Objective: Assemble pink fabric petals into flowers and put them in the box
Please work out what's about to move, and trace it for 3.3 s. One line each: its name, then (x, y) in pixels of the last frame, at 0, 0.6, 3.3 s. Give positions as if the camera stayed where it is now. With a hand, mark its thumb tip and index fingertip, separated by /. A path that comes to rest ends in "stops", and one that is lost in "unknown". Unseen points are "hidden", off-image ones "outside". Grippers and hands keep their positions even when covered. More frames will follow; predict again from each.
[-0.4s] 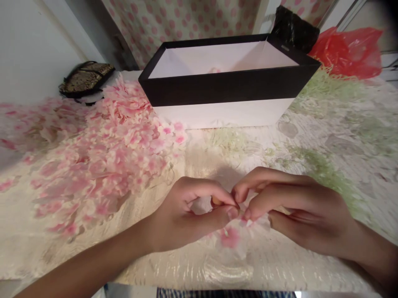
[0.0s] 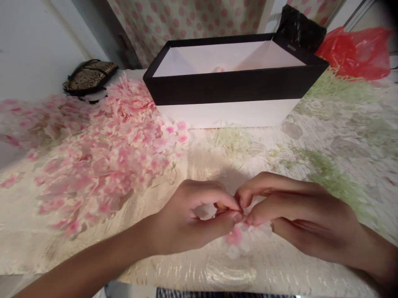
pink fabric flower sprig: (239, 231) (243, 242) hidden
left hand: (239, 217)/(245, 221) (238, 220)/(252, 228) (171, 152)/(183, 141)
right hand: (266, 210)/(253, 230) (263, 234)/(268, 247) (276, 165)/(285, 167)

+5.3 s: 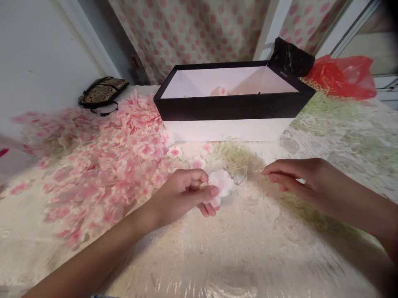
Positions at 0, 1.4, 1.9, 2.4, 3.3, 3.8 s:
pink and white fabric petals: (220, 185) (230, 233) (227, 246) (228, 248) (229, 193) (234, 207)
left hand: (220, 192)/(213, 201) (242, 226)/(229, 247) (247, 233)/(230, 252) (247, 235)/(234, 256) (227, 196)/(226, 197) (228, 209)/(234, 209)
right hand: (273, 176)/(265, 179) (258, 230)/(250, 233) (257, 239)/(257, 247) (257, 246)/(256, 254) (259, 219)/(250, 226) (244, 210)/(245, 216)

